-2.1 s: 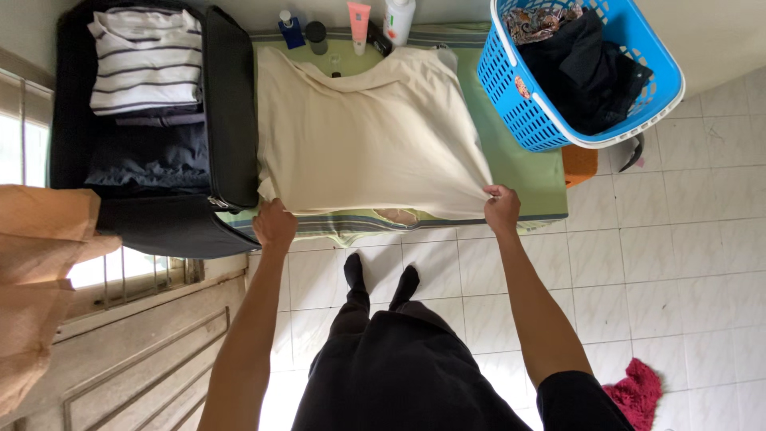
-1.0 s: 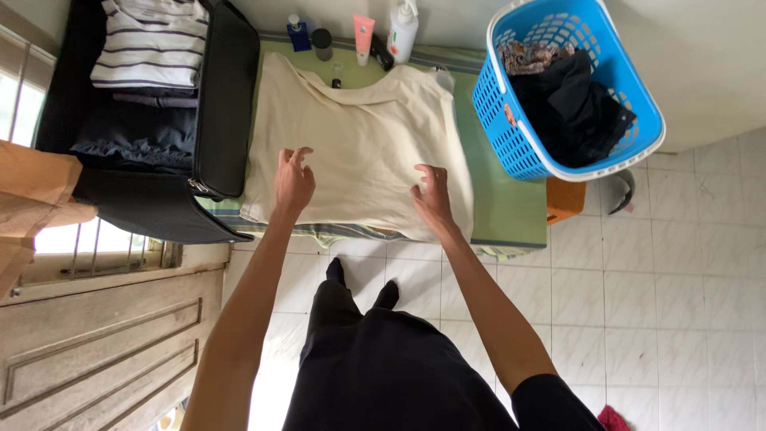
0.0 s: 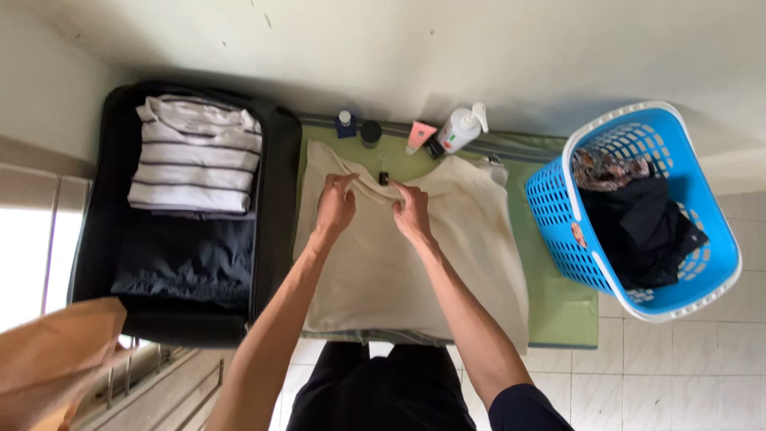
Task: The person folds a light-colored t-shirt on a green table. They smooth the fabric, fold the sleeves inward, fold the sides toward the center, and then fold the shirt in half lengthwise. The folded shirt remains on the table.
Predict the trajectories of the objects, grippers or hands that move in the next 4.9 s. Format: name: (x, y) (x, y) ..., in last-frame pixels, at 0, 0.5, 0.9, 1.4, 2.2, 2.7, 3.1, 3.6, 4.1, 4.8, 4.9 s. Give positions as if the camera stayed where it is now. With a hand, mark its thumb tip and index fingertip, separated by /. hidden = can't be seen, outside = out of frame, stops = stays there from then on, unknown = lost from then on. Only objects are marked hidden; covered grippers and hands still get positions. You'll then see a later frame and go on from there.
cream t-shirt: (407, 251) (407, 248) (409, 249) (408, 247) (393, 254) (393, 254) (391, 248) (401, 244) (393, 243) (407, 235) (411, 235)
small clear bottle with black cap: (383, 172) (382, 173) (380, 160) (382, 140) (387, 136) stops
left hand: (349, 192)/(355, 174) (352, 175)/(355, 160) (343, 171)/(346, 155) (341, 169)/(343, 151) (404, 196)/(407, 181) (420, 179)/(419, 175) (419, 181)/(422, 164) (394, 212)/(394, 194) (348, 281)/(337, 255) (326, 313)/(304, 287) (330, 315)/(307, 289)
right hand: (397, 205)/(391, 183) (377, 184)/(388, 174) (377, 166)/(385, 158) (377, 146)/(384, 127) (479, 207)/(489, 188) (483, 191)/(501, 172) (497, 180)/(508, 177) (463, 222)/(473, 194) (445, 258)/(456, 231) (433, 334)/(442, 309) (441, 339)/(448, 313)

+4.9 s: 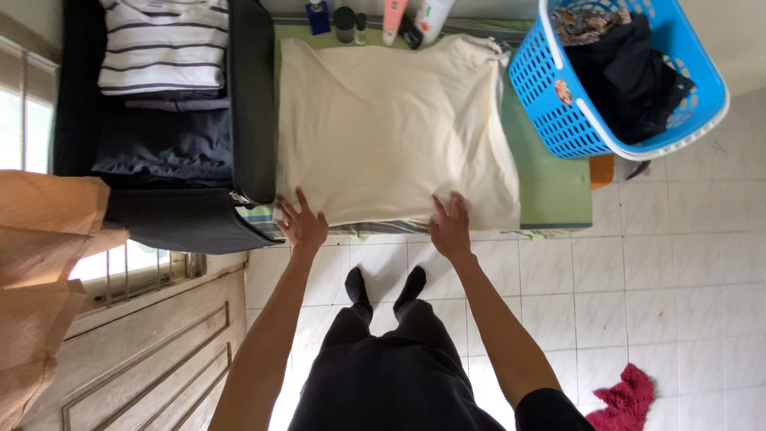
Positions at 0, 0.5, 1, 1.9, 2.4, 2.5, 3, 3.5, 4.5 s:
cream t-shirt: (395, 134) (395, 129) (408, 132) (407, 135) (409, 129) (405, 130) (391, 129) (379, 125) (388, 115)
left hand: (322, 213)/(298, 187) (430, 230)/(428, 220) (455, 222)/(444, 209) (461, 238)/(447, 234) (460, 207)/(457, 204) (466, 192)/(465, 192) (465, 137)/(469, 142) (454, 129)/(456, 136) (479, 118)/(492, 99)
right hand: (432, 220)/(436, 193) (497, 217)/(519, 214) (516, 212)/(519, 216) (506, 236)/(503, 237) (522, 191)/(518, 188) (518, 179)/(514, 176) (505, 130)/(506, 129) (481, 141)/(488, 140) (503, 136)/(516, 129)

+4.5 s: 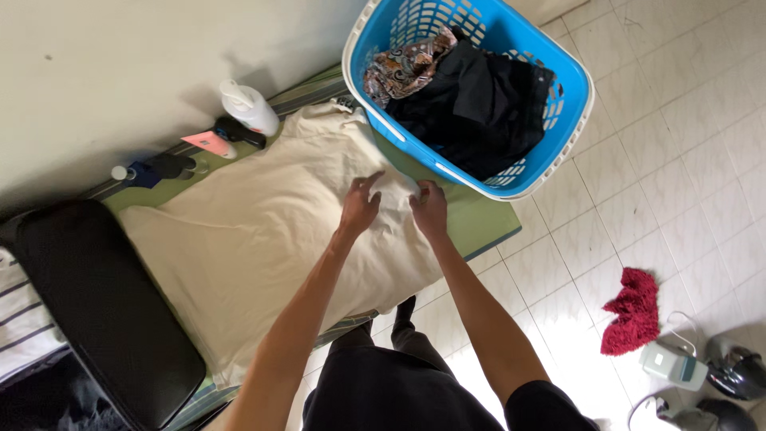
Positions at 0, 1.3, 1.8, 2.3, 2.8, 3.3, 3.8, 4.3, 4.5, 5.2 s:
cream t-shirt: (287, 239) (306, 240) (316, 253) (314, 255) (313, 247) (321, 267) (297, 245) (284, 243) (289, 237) (305, 230)
left hand: (378, 195)/(381, 172) (388, 270)/(390, 256) (368, 325)/(365, 312) (395, 320)/(392, 313) (423, 315)/(417, 308) (399, 299)/(383, 287) (355, 239)/(351, 227) (327, 218)/(314, 206) (344, 233)/(329, 220) (376, 263)/(364, 244)
right hand: (412, 197)/(421, 183) (444, 264)/(453, 263) (458, 265)/(463, 263) (458, 293)/(458, 288) (457, 308)/(453, 303) (460, 278)/(457, 272) (412, 212)/(410, 206) (394, 192)/(391, 182) (408, 207)/(409, 192) (460, 217)/(462, 214)

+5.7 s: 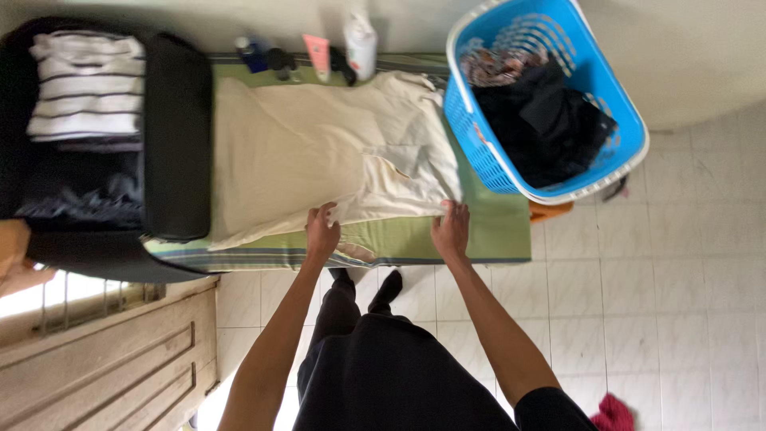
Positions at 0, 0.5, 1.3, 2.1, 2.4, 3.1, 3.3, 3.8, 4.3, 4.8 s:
cream t-shirt: (335, 153) (326, 155) (321, 144) (321, 142) (323, 141) (333, 135) stops
left hand: (335, 225)/(333, 206) (246, 244)/(246, 223) (222, 186)/(225, 181) (218, 169)/(221, 143) (257, 178)/(260, 156) (385, 176)/(401, 165) (394, 170)/(403, 156) (395, 138)/(397, 135) (386, 111)/(389, 101) (381, 131)/(383, 124)
right hand: (439, 218)/(443, 204) (362, 207)/(354, 189) (359, 173)/(361, 170) (366, 189)/(366, 169) (394, 191)/(396, 176) (443, 195)/(451, 195) (448, 191)/(456, 194) (450, 193)/(457, 194) (451, 189)/(457, 194) (443, 199)/(457, 188)

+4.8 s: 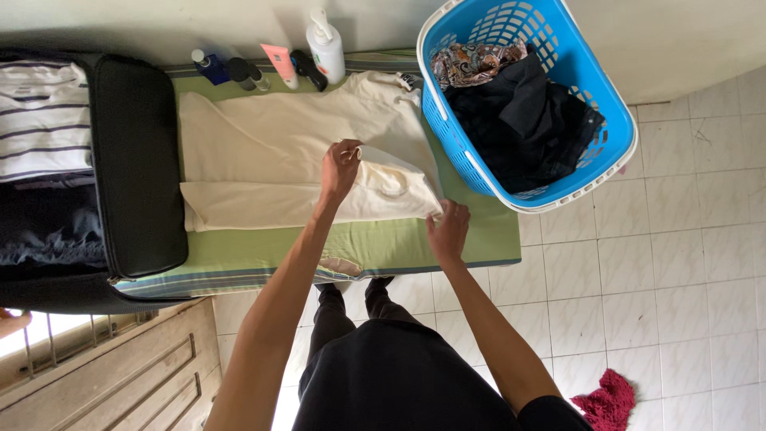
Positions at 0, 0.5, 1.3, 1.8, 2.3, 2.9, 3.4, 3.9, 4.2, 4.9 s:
cream t-shirt: (309, 156) (311, 154) (313, 160) (311, 162) (309, 162) (307, 157) (302, 160) (304, 168) (319, 187) (308, 190)
left hand: (358, 151)/(360, 144) (344, 186)/(345, 179) (326, 219)/(336, 205) (330, 220)/(334, 200) (341, 224)/(341, 197) (250, 226)/(230, 219) (215, 214)/(219, 218) (213, 226)/(210, 236) (227, 254)/(227, 260) (199, 271)/(201, 263)
right hand: (430, 216)/(444, 205) (446, 218)/(449, 215) (417, 198)/(414, 207) (421, 208)/(415, 219) (396, 231)/(393, 203) (388, 235)/(390, 233) (389, 206)/(383, 212) (403, 219)/(414, 215) (419, 243)/(426, 246) (372, 256)/(377, 258)

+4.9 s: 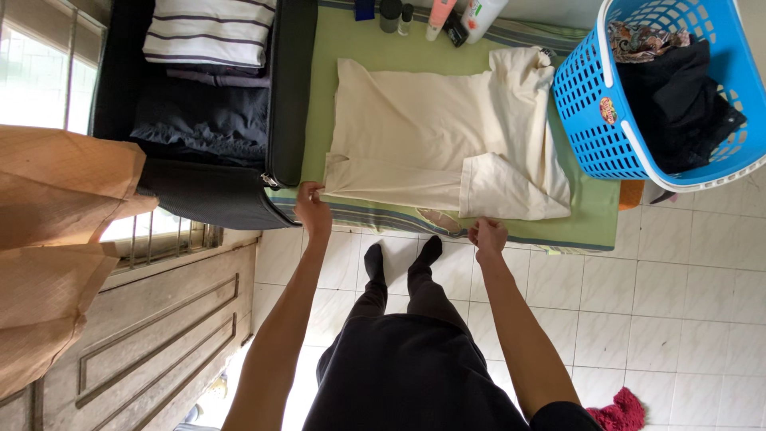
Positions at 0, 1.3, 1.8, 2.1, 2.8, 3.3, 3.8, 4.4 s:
cream t-shirt: (443, 139) (436, 134) (449, 140) (453, 134) (457, 128) (466, 126) (463, 133) (461, 138)
left hand: (315, 197)/(320, 188) (334, 190)/(335, 165) (392, 195)/(391, 180) (466, 180)/(473, 166) (505, 145)/(507, 142) (487, 161)/(482, 148) (482, 161)/(479, 139) (470, 195)/(464, 193)
right hand: (478, 218)/(481, 221) (366, 191)/(358, 170) (493, 213)/(498, 199) (549, 211)/(557, 199) (568, 201)/(572, 205) (564, 199)/(577, 190) (565, 201)/(570, 200) (565, 209)/(568, 205)

